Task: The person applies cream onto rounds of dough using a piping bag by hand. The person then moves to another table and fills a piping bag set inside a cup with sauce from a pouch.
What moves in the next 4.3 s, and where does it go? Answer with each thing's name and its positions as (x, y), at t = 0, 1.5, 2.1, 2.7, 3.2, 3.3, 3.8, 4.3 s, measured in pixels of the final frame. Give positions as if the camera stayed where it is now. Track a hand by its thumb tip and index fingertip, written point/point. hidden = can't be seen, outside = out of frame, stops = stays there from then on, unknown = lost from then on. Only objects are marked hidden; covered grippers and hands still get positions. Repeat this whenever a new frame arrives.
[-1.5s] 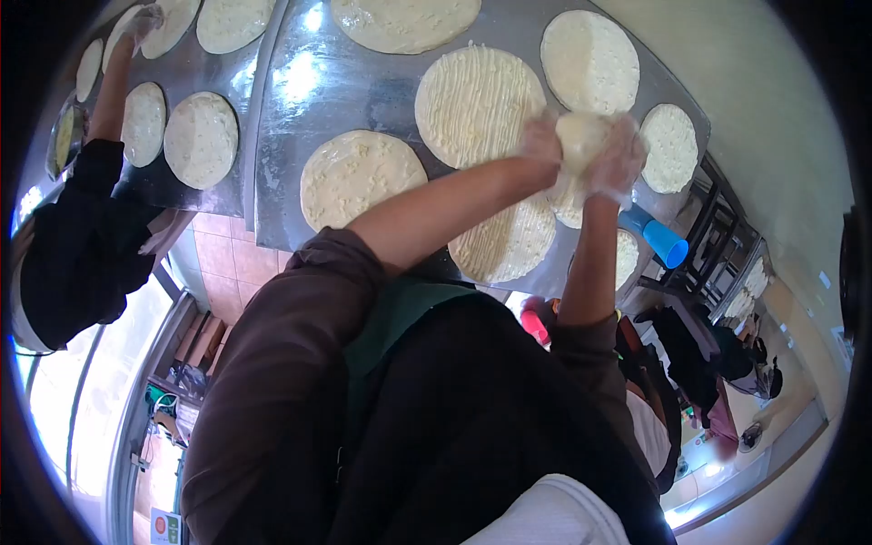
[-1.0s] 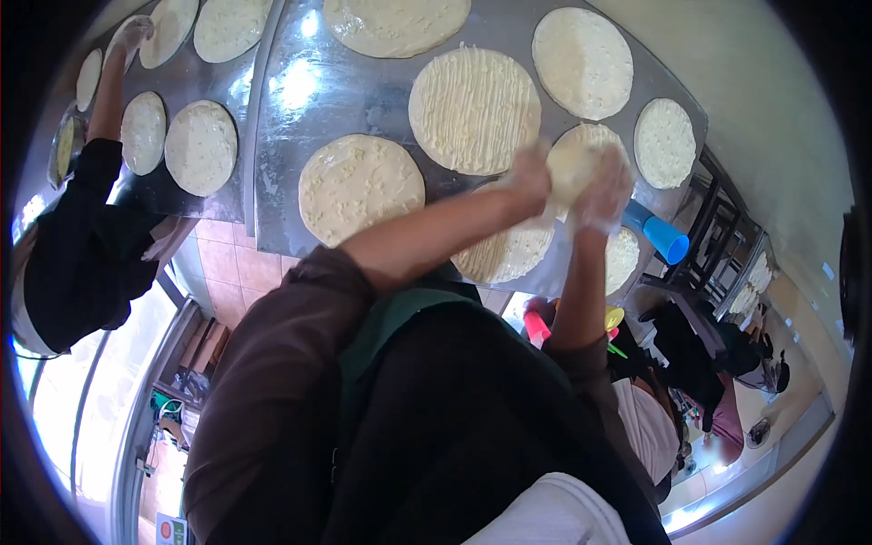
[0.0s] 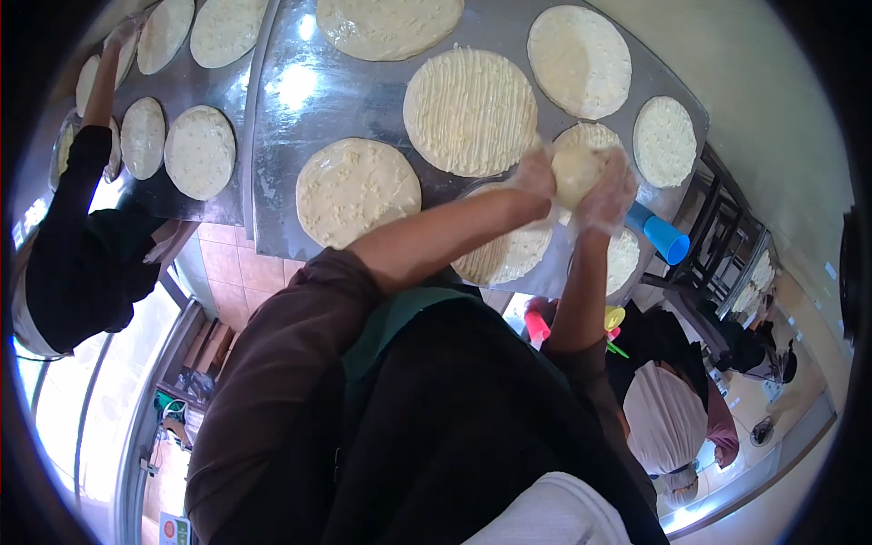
piping bag of cream: (575, 174) (444, 287) (314, 281) (321, 276) (319, 291) (326, 242) (332, 233) (341, 260)
left hand: (553, 168)/(548, 162) (411, 220)/(456, 226) (307, 220)/(333, 219) (318, 247)/(335, 236) (313, 246)/(335, 243) (323, 202)/(344, 201) (323, 203)/(351, 207) (330, 225)/(359, 224)
right hand: (602, 161)/(600, 149) (498, 281)/(469, 292) (311, 287)/(297, 291) (315, 256)/(324, 248) (320, 270)/(313, 274) (309, 229)/(308, 234) (323, 225)/(327, 225) (332, 249)/(343, 241)

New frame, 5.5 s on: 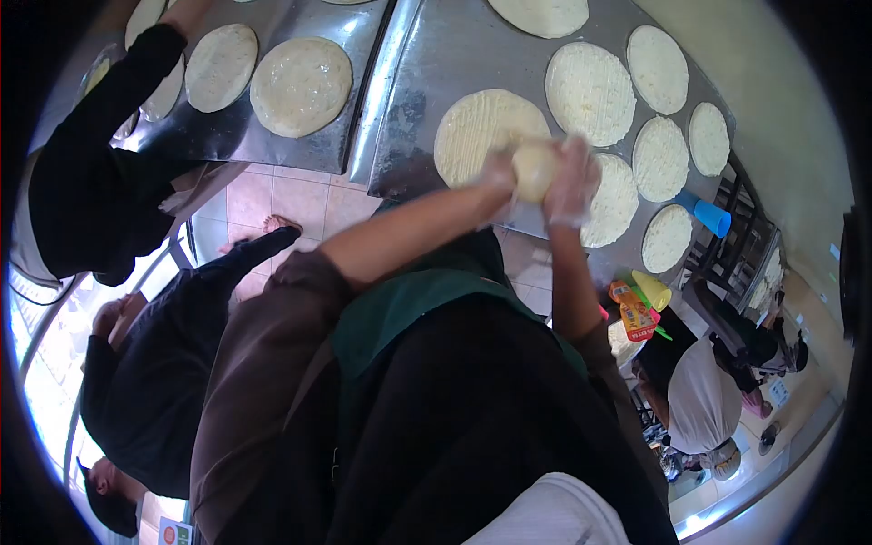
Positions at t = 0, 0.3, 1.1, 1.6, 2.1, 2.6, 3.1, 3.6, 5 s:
piping bag of cream: (534, 170) (510, 245) (556, 181) (546, 211) (558, 193) (570, 171) (575, 168) (572, 195) (568, 227)
left hand: (514, 151)/(531, 151) (500, 208)/(527, 209) (542, 147)/(557, 152) (526, 182)/(546, 187) (541, 166)/(559, 173) (544, 153)/(560, 161) (553, 158)/(567, 166) (552, 172)/(571, 182) (547, 193)/(565, 201)
right hand: (576, 142)/(556, 152) (539, 208)/(536, 209) (609, 153)/(582, 161) (592, 184)/(567, 194) (604, 167)/(576, 175) (605, 155)/(594, 156) (623, 150)/(598, 154) (614, 175)/(591, 180) (619, 202)/(596, 210)

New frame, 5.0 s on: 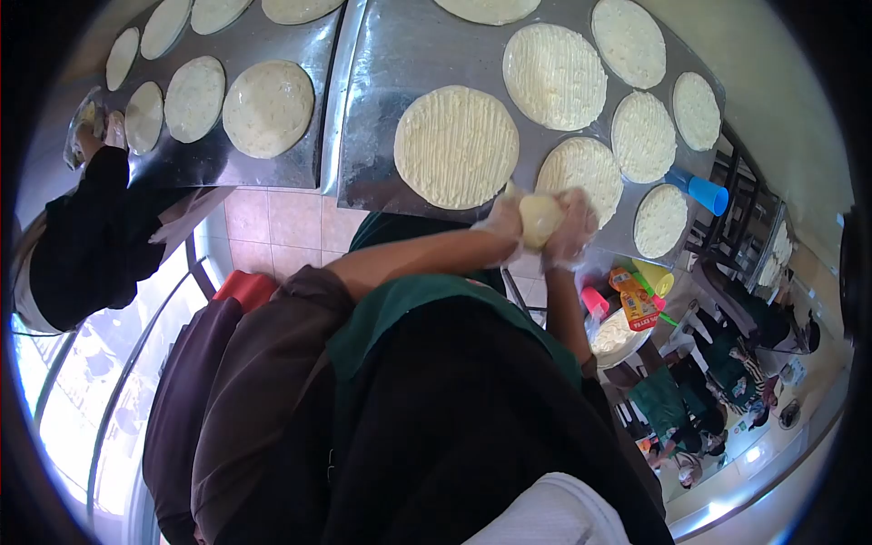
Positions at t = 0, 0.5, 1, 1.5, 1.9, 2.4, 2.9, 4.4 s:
piping bag of cream: (540, 219) (557, 221) (579, 208) (624, 244) (637, 249) (647, 251) (688, 209) (454, 157)
large round of dough: (488, 5) (488, 5) (488, 5) (488, 5) (488, 5) (488, 5) outside (429, 29)
left hand: (520, 186)/(540, 191) (530, 172)/(562, 196) (478, 163)/(503, 181) (402, 183)/(446, 190) (406, 102)/(394, 95) (467, 97)/(423, 92) outside (431, 109)/(472, 115)
right hand: (585, 188)/(561, 199) (618, 201)/(591, 201) (690, 232)/(660, 203) (713, 253)/(689, 228) (714, 251)/(691, 232) (717, 253)/(693, 233) (739, 224)/(722, 214) (517, 148)/(468, 145)

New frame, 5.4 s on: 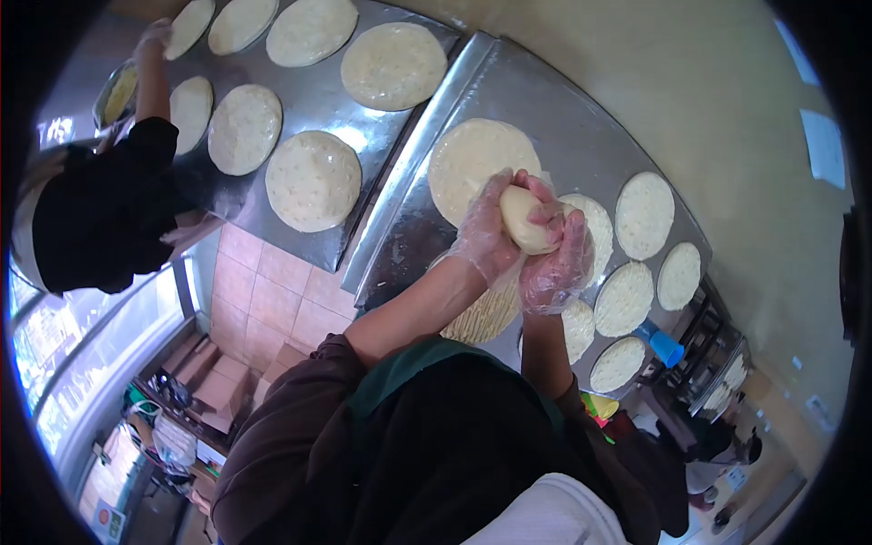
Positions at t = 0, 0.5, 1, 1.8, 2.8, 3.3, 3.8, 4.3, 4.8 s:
piping bag of cream: (526, 219) (476, 203) (484, 189) (487, 220) (521, 191) (521, 226) (503, 237) (506, 252) (510, 255)
left hand: (507, 172)/(530, 179) (458, 156)/(490, 158) (486, 180)/(501, 164) (470, 187)/(496, 185) (526, 209)/(522, 179) (507, 194)/(518, 199) (494, 203)/(519, 199) (505, 226)/(515, 221) (515, 225)/(520, 222)
right hand: (587, 223)/(550, 225) (506, 183)/(487, 183) (513, 167)/(496, 162) (525, 191)/(502, 188) (559, 167)/(541, 165) (566, 202)/(545, 213) (540, 208)/(522, 213) (547, 212)/(532, 219) (552, 215)/(535, 223)

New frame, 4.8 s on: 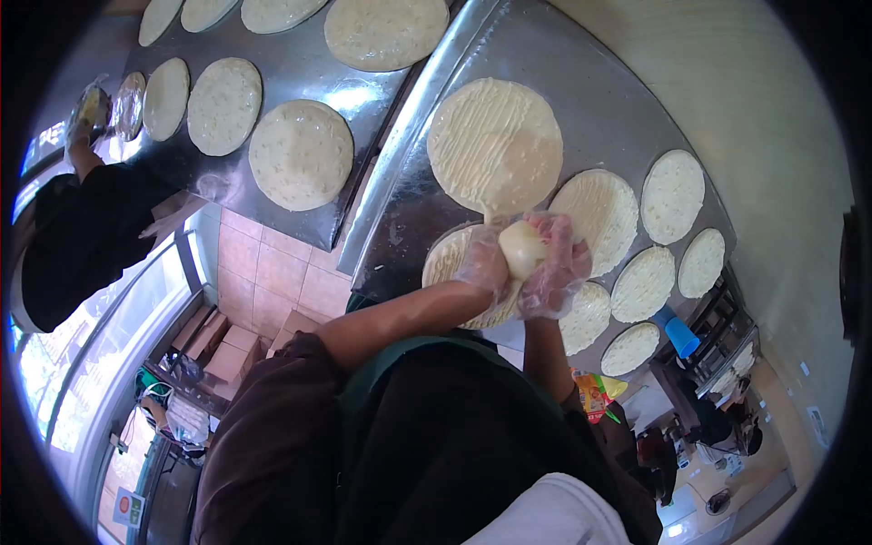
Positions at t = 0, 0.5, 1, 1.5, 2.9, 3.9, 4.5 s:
piping bag of cream: (522, 248) (526, 251) (539, 251) (569, 239) (558, 254) (592, 218) (603, 195)
left hand: (529, 213)/(535, 206) (520, 227)/(526, 216) (540, 239)/(539, 224) (553, 206)/(563, 201) (554, 221)/(561, 222) (565, 208)/(562, 206) (590, 208)/(578, 165)
right hand: (575, 205)/(555, 211) (566, 224)/(551, 226) (581, 223)/(569, 221) (621, 222)/(601, 228) (602, 229)/(583, 236) (633, 207)/(612, 212) (653, 186)/(634, 188)

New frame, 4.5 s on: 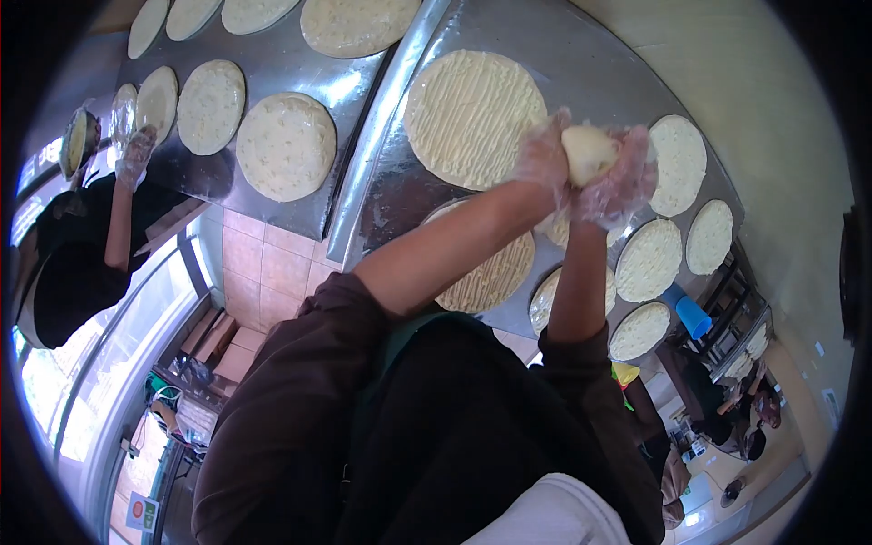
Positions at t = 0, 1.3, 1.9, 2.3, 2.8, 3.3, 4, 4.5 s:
piping bag of cream: (589, 154) (495, 188) (475, 201) (489, 142) (489, 112) (480, 364) (675, 367) (723, 207)
left hand: (578, 172)/(561, 128) (483, 160)/(496, 157) (475, 164)/(487, 152) (475, 128)/(478, 122) (469, 107)/(469, 99) (508, 317)/(540, 312) (680, 310)/(684, 328) (702, 162)/(708, 169)
right hand: (641, 136)/(620, 142) (533, 145)/(525, 157) (516, 138)/(510, 153) (519, 99)/(503, 116) (503, 70)/(497, 88) (530, 408)/(510, 386) (709, 402)/(697, 391) (769, 233)/(751, 226)

